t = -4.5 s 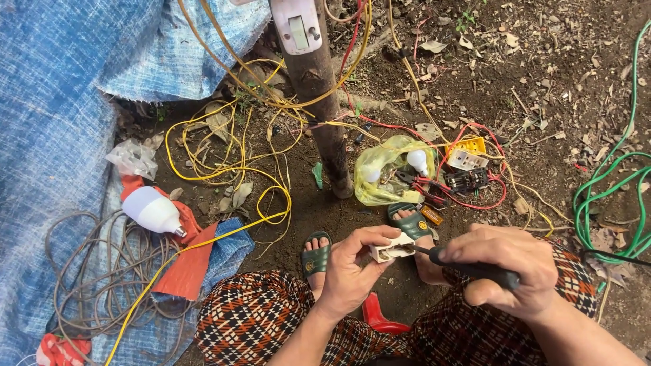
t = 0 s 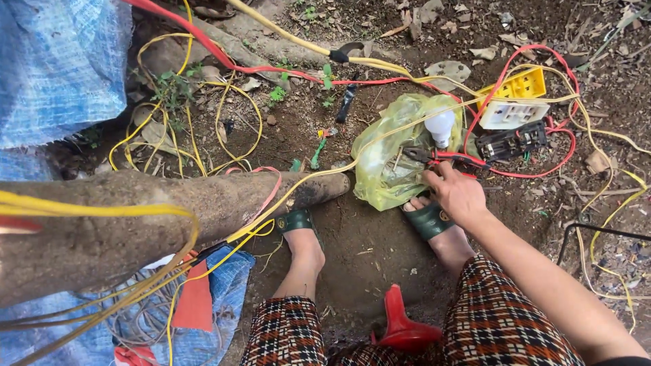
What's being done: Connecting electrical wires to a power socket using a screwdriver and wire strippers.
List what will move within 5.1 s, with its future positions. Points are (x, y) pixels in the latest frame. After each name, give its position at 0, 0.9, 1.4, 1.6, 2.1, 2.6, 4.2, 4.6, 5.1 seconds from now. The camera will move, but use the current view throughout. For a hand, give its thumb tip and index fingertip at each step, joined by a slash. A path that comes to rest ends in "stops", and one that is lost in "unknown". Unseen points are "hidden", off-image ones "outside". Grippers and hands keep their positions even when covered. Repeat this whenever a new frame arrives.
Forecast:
black-handled screwdriver: hidden hidden (443, 148) (440, 156) (434, 175) (429, 183) hidden hidden hidden
yellow-green plastic bag: (400, 150) (400, 150) (400, 150) (400, 150) (400, 150) (400, 150) (394, 151) (414, 160) (414, 160)
right hand: (426, 201)/(432, 178) (428, 203)/(434, 187) (427, 151)/(429, 132) (410, 209)/(407, 188) (425, 176)/(427, 172) (420, 185)/(415, 179) (403, 147)/(404, 155) (409, 158)/(412, 162) (408, 166)/(415, 164)

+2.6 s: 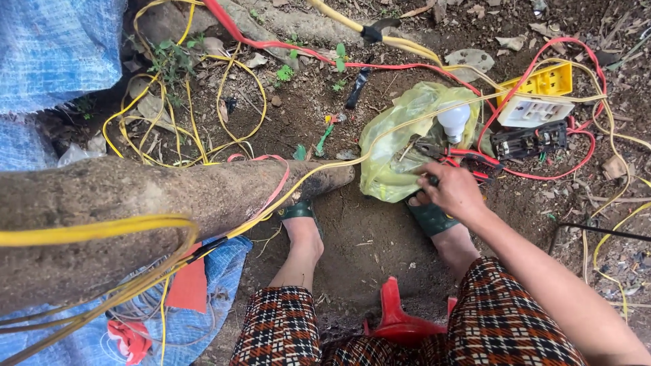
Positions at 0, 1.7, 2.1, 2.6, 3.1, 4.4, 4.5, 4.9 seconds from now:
black-handled screwdriver: (432, 180) hidden hidden hidden (501, 164) hidden hidden outside
yellow-green plastic bag: (409, 141) (403, 145) (425, 155) stops
right hand: (422, 182)/(417, 175) (407, 142)/(408, 150) (412, 154)/(415, 158) (411, 162)/(418, 160) (476, 161)/(471, 153) outside outside outside

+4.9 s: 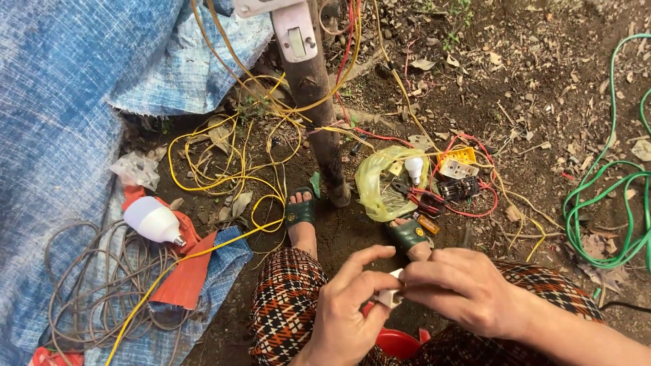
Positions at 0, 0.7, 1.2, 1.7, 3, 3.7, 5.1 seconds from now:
small white socket housing: (391, 291) (393, 304) (393, 306) (394, 303) (387, 288) (390, 286) (383, 292)
black-handled screwdriver: (466, 242) (472, 255) (470, 257) (469, 255) hidden (479, 251) (471, 318)
left hand: (390, 298)/(395, 286) (383, 313)/(395, 301) (385, 317)/(394, 309) (382, 317)/(395, 303) (375, 302)/(389, 283) (374, 299)/(395, 279) (377, 303)/(374, 274)
right hand: (414, 296)/(407, 290) (418, 308)/(422, 309) (418, 314)/(420, 313) (412, 314)/(417, 310) (414, 298)/(410, 291) (409, 291)/(409, 292) (425, 301)/(436, 297)

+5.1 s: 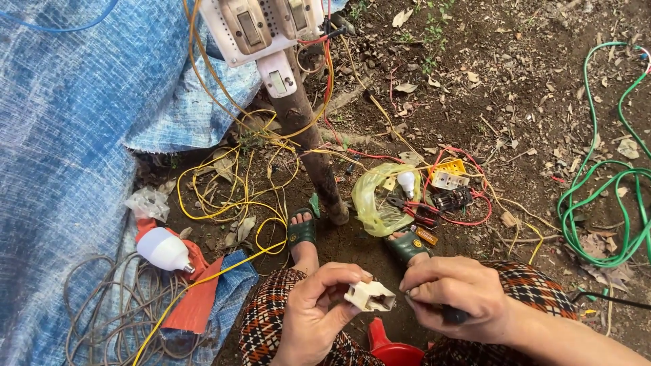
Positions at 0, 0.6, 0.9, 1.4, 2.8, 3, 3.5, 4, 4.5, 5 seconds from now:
black-handled screwdriver: (454, 314) (447, 325) (446, 326) (442, 326) (460, 256) (461, 256) (458, 255) (439, 315) (458, 257) hidden
left hand: (366, 308)/(361, 280) (369, 309)/(363, 281) (366, 308)/(359, 283) (372, 311)/(366, 288) (369, 308)/(362, 286) (368, 309)/(360, 286) (367, 306)/(361, 283) (360, 305)/(354, 283) (369, 311)/(366, 290) (369, 313)/(367, 292)
right hand: (411, 303)/(419, 297) (405, 307)/(399, 309) (408, 318)/(399, 310) (400, 308)/(400, 308) (398, 309)/(392, 300) (399, 306)/(393, 301) (393, 307)/(391, 300) (401, 304)/(399, 297) (391, 305)/(395, 301) (390, 309)/(393, 306)

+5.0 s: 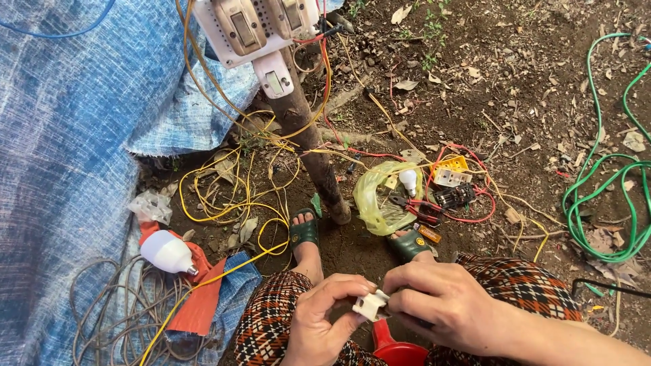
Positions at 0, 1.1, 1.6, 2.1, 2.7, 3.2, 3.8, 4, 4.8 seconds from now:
small white socket housing: (371, 305) (362, 292) (377, 299) (376, 294) (361, 283) (360, 280) (372, 286) (371, 286) (366, 283)
black-handled screwdriver: hidden (483, 296) (457, 322) (444, 351) (451, 308) (451, 258) (450, 259) (426, 318) (445, 313)
left hand: (370, 315)/(368, 294) (358, 299)/(362, 267) (384, 339)/(375, 265) (378, 323)/(373, 262) (372, 315)/(356, 250) (372, 311)/(354, 249) (373, 322)/(371, 254) (373, 320)/(369, 252) (369, 316)/(363, 249)
right hand: (391, 311)/(394, 308) (538, 327)/(467, 289) (461, 335)/(444, 322) (412, 364)/(409, 329) (453, 338)/(431, 305) (392, 307)/(372, 296) (390, 314)/(383, 307) (398, 313)/(391, 306) (397, 317)/(407, 313)

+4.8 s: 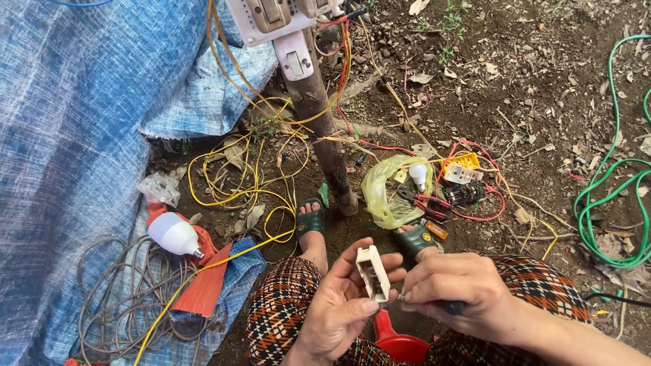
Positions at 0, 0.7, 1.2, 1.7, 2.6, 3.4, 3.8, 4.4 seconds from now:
small white socket housing: (372, 273) (379, 271) (380, 270) (381, 268) (383, 266) (383, 262) (381, 261) (363, 257)
black-handled screwdriver: (453, 306) (471, 292) (463, 302) (459, 299) (452, 301) (468, 248) (464, 255) (446, 235)
left hand: (375, 306)/(370, 240) (383, 305)/(374, 236) (384, 300)/(373, 236) (388, 299)/(375, 234) (391, 299)/(379, 233) (391, 296)/(381, 232) (388, 295)/(380, 234) (377, 276)/(366, 226)
right hand: (404, 308)/(414, 304) (424, 306)/(425, 298) (413, 306)/(415, 302) (413, 305)/(411, 296) (414, 302)/(410, 294) (406, 288)/(391, 275) (395, 280)/(380, 262) (373, 256)/(372, 242)

